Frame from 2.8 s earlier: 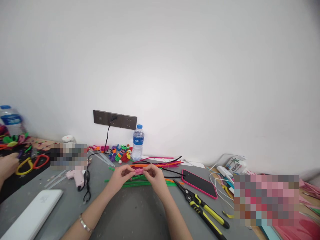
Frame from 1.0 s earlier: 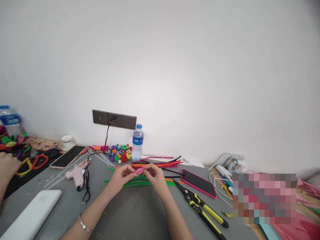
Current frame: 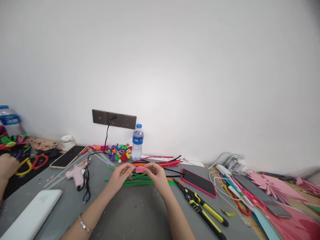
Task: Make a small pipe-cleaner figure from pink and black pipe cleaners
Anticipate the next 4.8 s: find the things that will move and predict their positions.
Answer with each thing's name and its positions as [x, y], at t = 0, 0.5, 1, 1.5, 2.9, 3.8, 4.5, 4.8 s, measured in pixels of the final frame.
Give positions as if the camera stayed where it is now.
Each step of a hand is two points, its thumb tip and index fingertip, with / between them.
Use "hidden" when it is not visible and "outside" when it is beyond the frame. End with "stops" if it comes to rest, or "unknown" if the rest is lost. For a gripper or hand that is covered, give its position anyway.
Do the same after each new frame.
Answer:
left hand: [134, 168]/[135, 170] [137, 175]/[137, 170] [136, 174]/[135, 171] [137, 173]/[136, 174] [136, 175]/[136, 176] [135, 174]/[136, 170] [136, 172]/[136, 172] [136, 171]/[136, 172]
right hand: [144, 168]/[145, 169] [142, 170]/[143, 172] [143, 169]/[143, 170] [141, 171]/[143, 173] [139, 173]/[142, 175] [142, 170]/[144, 173] [143, 170]/[144, 170] [144, 169]/[143, 168]

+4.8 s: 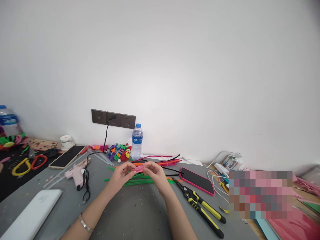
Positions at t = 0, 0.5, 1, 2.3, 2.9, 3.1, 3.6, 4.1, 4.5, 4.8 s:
pink pipe-cleaner coil: [139, 169] [139, 169] [139, 170] [139, 170] [139, 171] [139, 171] [139, 170] [139, 171] [144, 162] [161, 154]
left hand: [135, 170]/[136, 171] [135, 170]/[135, 169] [135, 169]/[135, 170] [136, 170]/[134, 171] [135, 171]/[134, 171] [135, 170]/[134, 171] [135, 169]/[135, 169] [135, 170]/[135, 171] [125, 160]/[126, 159] [111, 153]/[110, 148]
right hand: [144, 168]/[143, 167] [143, 169]/[143, 167] [143, 168]/[144, 169] [144, 169]/[143, 169] [143, 169]/[143, 169] [143, 169]/[143, 170] [144, 168]/[144, 168] [143, 168]/[143, 168] [150, 164]/[149, 163] [165, 158]/[166, 158]

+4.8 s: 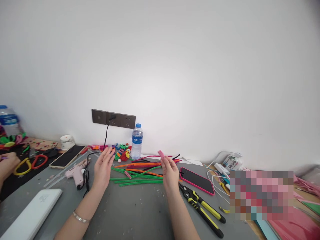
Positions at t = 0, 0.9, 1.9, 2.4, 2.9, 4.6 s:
pink pipe-cleaner coil: [161, 154] [135, 168] [134, 170] [136, 170] [137, 171] [134, 166]
left hand: [111, 153]/[110, 148] [137, 171]/[137, 167] [135, 172]/[138, 167] [137, 174]/[136, 172] [138, 173]/[135, 172] [130, 163]/[133, 160]
right hand: [165, 158]/[166, 158] [139, 171]/[140, 167] [136, 174]/[138, 164] [138, 171]/[137, 170] [140, 168]/[138, 171] [74, 191]/[71, 184]

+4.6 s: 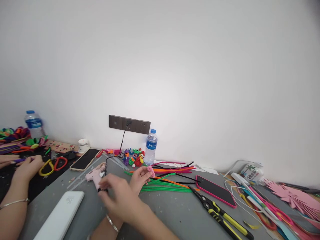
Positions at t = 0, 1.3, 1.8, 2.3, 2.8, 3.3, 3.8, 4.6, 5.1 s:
pink pipe-cleaner coil: [151, 171] [143, 163] [148, 167] [148, 169] [147, 168] [147, 168] stops
pink hot glue gun: [95, 175] [157, 153] [177, 176] [170, 180] [170, 180] [170, 180] [171, 180] [171, 179] [177, 179]
right hand: [102, 194]/[99, 187] [158, 160]/[156, 171] [175, 182]/[165, 177] [166, 185]/[160, 189] [166, 185]/[160, 190] [166, 185]/[160, 191] [167, 185]/[161, 191] [167, 184]/[162, 192] [176, 184]/[167, 185]

